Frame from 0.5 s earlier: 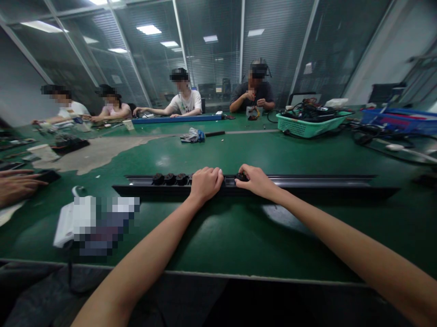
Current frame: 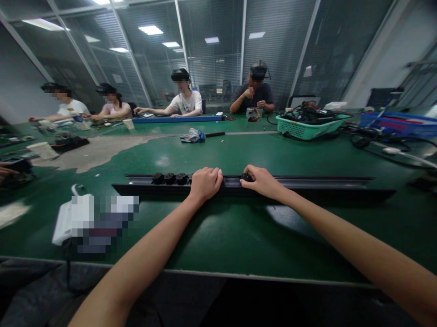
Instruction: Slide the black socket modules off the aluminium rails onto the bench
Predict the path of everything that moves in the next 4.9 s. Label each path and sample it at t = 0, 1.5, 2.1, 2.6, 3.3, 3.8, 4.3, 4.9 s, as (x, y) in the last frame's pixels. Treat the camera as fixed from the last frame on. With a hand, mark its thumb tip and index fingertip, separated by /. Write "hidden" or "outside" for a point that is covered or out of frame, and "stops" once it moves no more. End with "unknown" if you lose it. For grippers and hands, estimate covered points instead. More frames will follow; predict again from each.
black socket module: (248, 179) (284, 179) (302, 176) (316, 177) (333, 178) (331, 178) (354, 178) (396, 177)
right hand: (241, 181)/(246, 178) (277, 181)/(280, 178) (294, 180)/(296, 177) (307, 179)/(309, 177) (325, 180)/(325, 177) (320, 179)/(322, 176) (341, 179)/(345, 177) (383, 180)/(386, 177)

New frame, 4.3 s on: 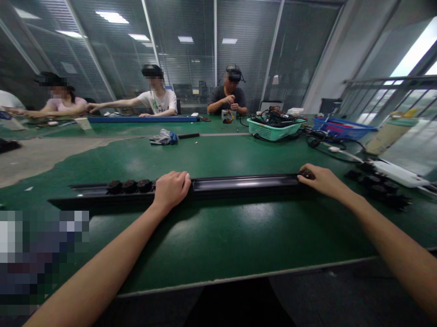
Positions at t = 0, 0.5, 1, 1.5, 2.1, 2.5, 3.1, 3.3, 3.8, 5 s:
black socket module: (307, 175) (335, 173) hidden hidden hidden hidden hidden hidden hidden hidden
black socket module: hidden hidden hidden hidden hidden (195, 185) (196, 183) (198, 183) (202, 184) (214, 183)
right hand: (297, 177)/(300, 175) (327, 176)/(329, 173) unknown

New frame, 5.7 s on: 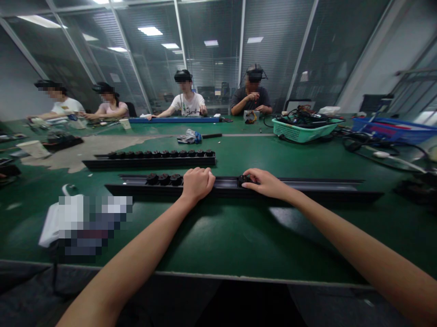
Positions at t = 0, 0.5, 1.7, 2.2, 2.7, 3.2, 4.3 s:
black socket module: (247, 181) (252, 180) (267, 181) (274, 181) (285, 181) (295, 181) (320, 182)
right hand: (243, 184)/(243, 179) (248, 185)/(248, 180) (264, 185)/(262, 180) (271, 185)/(269, 180) (283, 185)/(280, 180) (293, 185)/(289, 180) (320, 186)/(313, 179)

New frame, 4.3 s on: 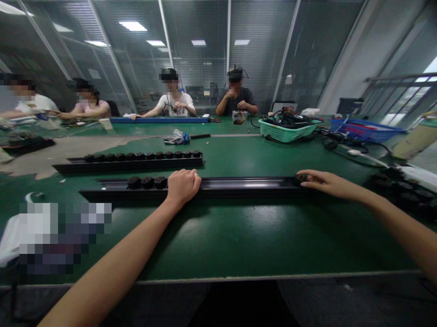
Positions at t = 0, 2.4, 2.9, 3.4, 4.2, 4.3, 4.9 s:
black socket module: (302, 180) hidden (382, 184) hidden hidden hidden hidden
black socket module: hidden hidden hidden hidden (186, 183) (186, 183) (215, 183)
black socket module: hidden hidden hidden hidden hidden (173, 184) (204, 182)
black socket module: (160, 183) (160, 183) (160, 183) (160, 183) (176, 183) (179, 183) (190, 183)
black socket module: (147, 183) (147, 183) (147, 183) (147, 183) (147, 183) (158, 182) (193, 182)
left hand: (197, 175)/(195, 181) (197, 175)/(195, 180) (197, 174)/(195, 180) (197, 174)/(195, 181) (175, 159)/(172, 164) (155, 157)/(149, 164) (173, 159)/(171, 166)

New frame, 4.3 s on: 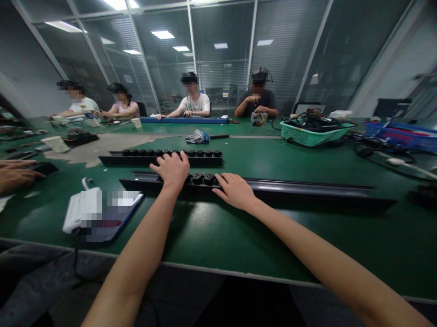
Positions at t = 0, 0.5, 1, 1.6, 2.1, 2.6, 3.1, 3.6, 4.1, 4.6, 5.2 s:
black socket module: (210, 179) (236, 181) (288, 184) (294, 183) (293, 183) (296, 183) (298, 182) (301, 183) (301, 183) (303, 183) (306, 184)
black socket module: (197, 179) (225, 180) (274, 183) stops
black socket module: (203, 178) (212, 180) (261, 182) stops
black socket module: (183, 177) (215, 179) (248, 181) stops
left hand: (184, 153)/(176, 159) (200, 155)/(196, 162) (244, 189)/(248, 176) (252, 198)/(253, 174) stops
right hand: (214, 190)/(215, 177) (225, 190)/(226, 171) (287, 192)/(282, 177) (288, 185)/(286, 180) (288, 183)/(288, 179) (290, 182)/(290, 178) (292, 182)/(292, 178) (294, 181)/(294, 178) (295, 182)/(295, 180) (297, 182)/(297, 180) (299, 181)/(296, 182)

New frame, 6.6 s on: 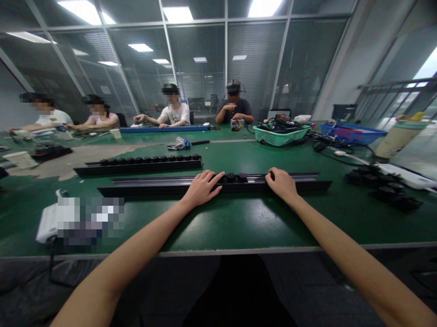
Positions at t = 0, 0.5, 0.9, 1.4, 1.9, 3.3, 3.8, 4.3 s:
black socket module: (273, 177) (275, 176) (277, 176) (279, 176) (280, 176) (286, 176) (290, 177) (293, 176)
right hand: (269, 174)/(268, 175) (271, 173)/(271, 175) (273, 173)/(273, 175) (275, 173)/(274, 175) (277, 174)/(275, 171) (287, 177)/(282, 173) (291, 177)/(286, 173) (292, 177)/(287, 173)

